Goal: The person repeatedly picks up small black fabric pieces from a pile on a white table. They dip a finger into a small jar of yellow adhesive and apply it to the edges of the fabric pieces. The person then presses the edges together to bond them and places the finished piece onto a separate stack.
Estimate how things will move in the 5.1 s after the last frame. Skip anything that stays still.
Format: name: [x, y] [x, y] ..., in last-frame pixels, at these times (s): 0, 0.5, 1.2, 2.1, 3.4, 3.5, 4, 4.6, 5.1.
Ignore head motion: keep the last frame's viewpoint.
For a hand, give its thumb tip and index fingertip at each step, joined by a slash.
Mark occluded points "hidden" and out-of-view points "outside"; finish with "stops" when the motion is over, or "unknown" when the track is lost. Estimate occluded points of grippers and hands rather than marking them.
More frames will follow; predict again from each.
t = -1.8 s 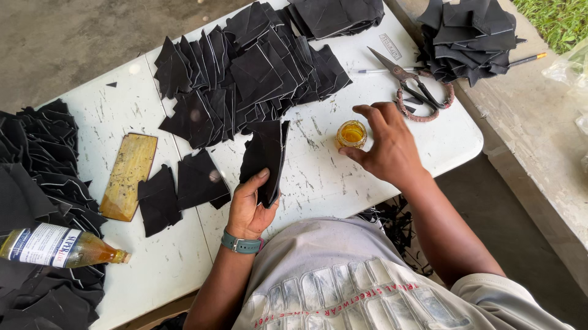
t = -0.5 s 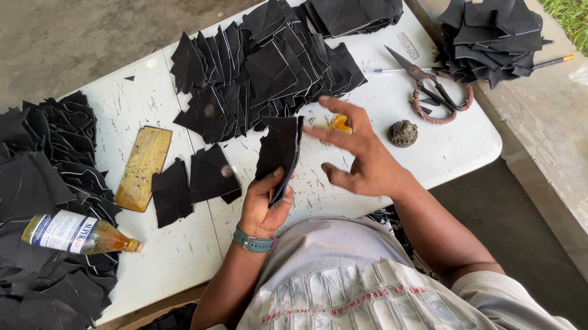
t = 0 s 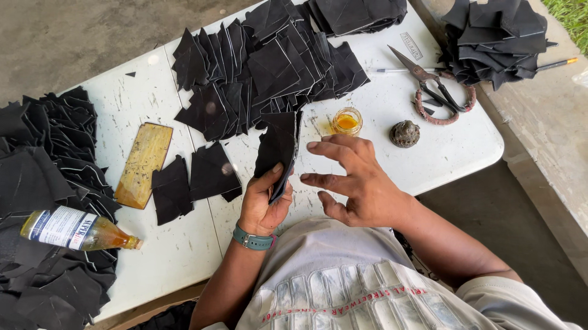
black fabric piece: [277, 151] [282, 154] [273, 147] [273, 150] [273, 136] [273, 137] [268, 135] [264, 133] [251, 133]
left hand: [276, 169]/[281, 164] [278, 170]/[284, 168] [274, 164]/[275, 155] [274, 166]/[278, 152] [282, 159]/[279, 140] [281, 157]/[279, 138] [277, 157]/[273, 137] [275, 155]/[269, 138] [277, 159]/[265, 138]
right hand: [324, 196]/[301, 182] [330, 158]/[299, 138] [321, 194]/[292, 182] [359, 139]/[348, 123] [330, 194]/[302, 175] [328, 207]/[301, 197] [320, 202]/[300, 183] [313, 202]/[298, 178] [295, 180]/[317, 122]

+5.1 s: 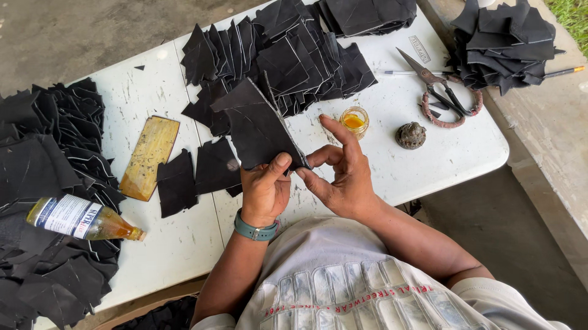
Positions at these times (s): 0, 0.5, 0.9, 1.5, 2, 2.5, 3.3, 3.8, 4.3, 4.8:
black fabric piece: [260, 128] [259, 127] [259, 128] [263, 131] [265, 130] [284, 143] [267, 133] [285, 146] [251, 150] [250, 159]
left hand: [284, 155]/[273, 134] [282, 161]/[275, 141] [281, 158]/[273, 140] [280, 162]/[279, 141] [280, 160]/[282, 146] [290, 173]/[291, 149] [280, 163]/[278, 142] [288, 176]/[288, 151] [274, 167]/[263, 153] [266, 170]/[263, 174]
right hand: [301, 177]/[326, 120] [310, 192]/[308, 157] [307, 207]/[302, 173] [315, 197]/[307, 165] [310, 214]/[303, 189] [325, 182]/[314, 145] [309, 222]/[295, 192] [317, 154]/[310, 117] [333, 152]/[341, 105] [332, 153]/[339, 112]

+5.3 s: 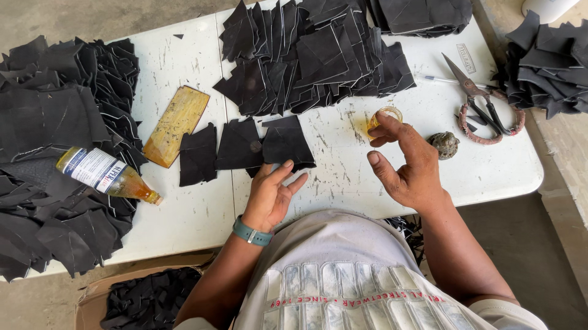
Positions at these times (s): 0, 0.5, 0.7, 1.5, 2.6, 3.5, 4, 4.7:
black fabric piece: [321, 55] [321, 55] [321, 55] [328, 55] [339, 141] [324, 139] [359, 162] [376, 198]
left hand: [289, 167]/[284, 147] [294, 179]/[290, 161] [333, 102]/[327, 73] [332, 81]/[327, 57] [320, 134]/[308, 112] [307, 123]/[301, 129] [342, 165]/[349, 147] [363, 189]/[363, 190]
right hand: [368, 154]/[381, 115] [359, 166]/[365, 131] [355, 175]/[358, 139] [354, 170]/[361, 132] [361, 155]/[386, 91] [361, 161]/[374, 101] [393, 148]/[423, 97] [392, 136]/[387, 122]

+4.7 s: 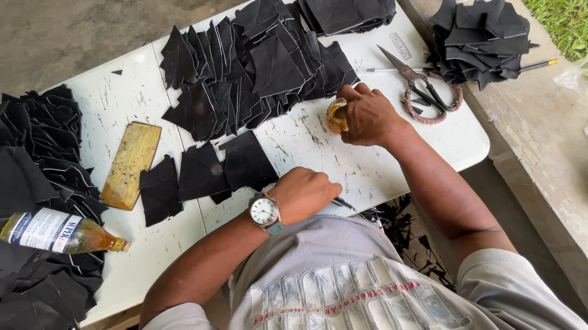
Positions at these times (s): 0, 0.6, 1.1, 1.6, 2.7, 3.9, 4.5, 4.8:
black fabric piece: [338, 200] [293, 157] [296, 160] [293, 161] [285, 159] [276, 158] [277, 156] [275, 163]
left hand: [325, 193]/[325, 194] [296, 155]/[299, 140] [299, 153]/[301, 138] [296, 156]/[301, 141] [287, 154]/[292, 143] [286, 161]/[290, 141] [287, 162]/[288, 146] [288, 169]/[292, 149]
right hand: [344, 135]/[337, 122] [363, 147]/[354, 128] [345, 172]/[324, 142] [342, 165]/[321, 134] [332, 176]/[311, 160] [359, 144]/[351, 126] [335, 197]/[308, 175] [329, 174]/[306, 143]

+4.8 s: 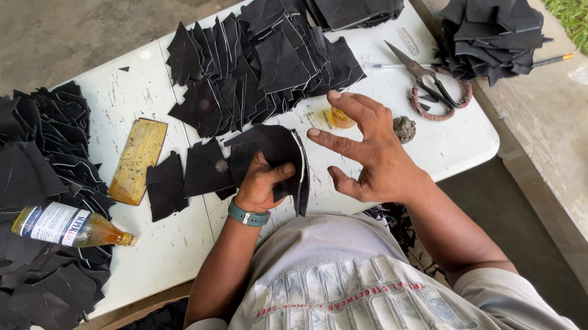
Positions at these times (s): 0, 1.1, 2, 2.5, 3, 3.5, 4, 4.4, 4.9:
black fabric piece: [278, 158] [275, 151] [276, 141] [268, 137] [269, 137] [265, 134] [273, 132] [276, 139] [264, 127]
left hand: [291, 164]/[296, 143] [281, 156]/[281, 137] [284, 146]/[284, 131] [273, 139]/[272, 127] [280, 142]/[281, 129] [275, 134]/[273, 123] [295, 145]/[287, 127] [296, 159]/[292, 137] [280, 150]/[279, 131]
right hand: [333, 169]/[310, 137] [345, 128]/[346, 106] [339, 194]/[308, 153] [334, 202]/[312, 174] [322, 200]/[307, 173] [326, 198]/[335, 141] [311, 161]/[328, 96] [311, 171]/[303, 120] [313, 196]/[300, 159]

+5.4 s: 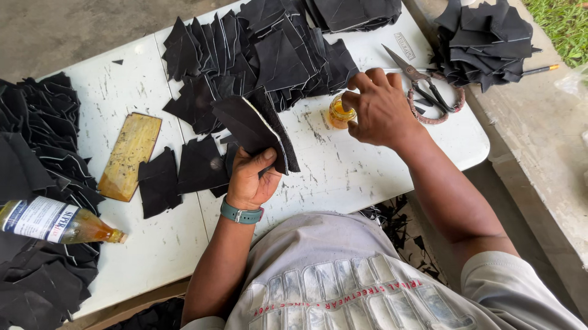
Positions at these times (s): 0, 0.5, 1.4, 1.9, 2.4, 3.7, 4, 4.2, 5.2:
black fabric piece: [258, 127] [267, 132] [254, 133] [253, 133] [255, 136] [249, 146] [250, 146] [249, 145] [271, 148]
left hand: [271, 150]/[268, 133] [279, 153]/[277, 133] [267, 154]/[266, 146] [267, 156]/[272, 141] [271, 156]/[271, 140] [263, 151]/[257, 142] [265, 153]/[260, 146] [264, 154]/[260, 147] [280, 167]/[280, 149]
right hand: [351, 122]/[348, 107] [340, 131]/[337, 110] [333, 214]/[311, 172] [296, 212]/[277, 177] [298, 222]/[284, 196] [312, 208]/[297, 183] [301, 205]/[292, 173] [297, 210]/[291, 181] [306, 179]/[300, 143]

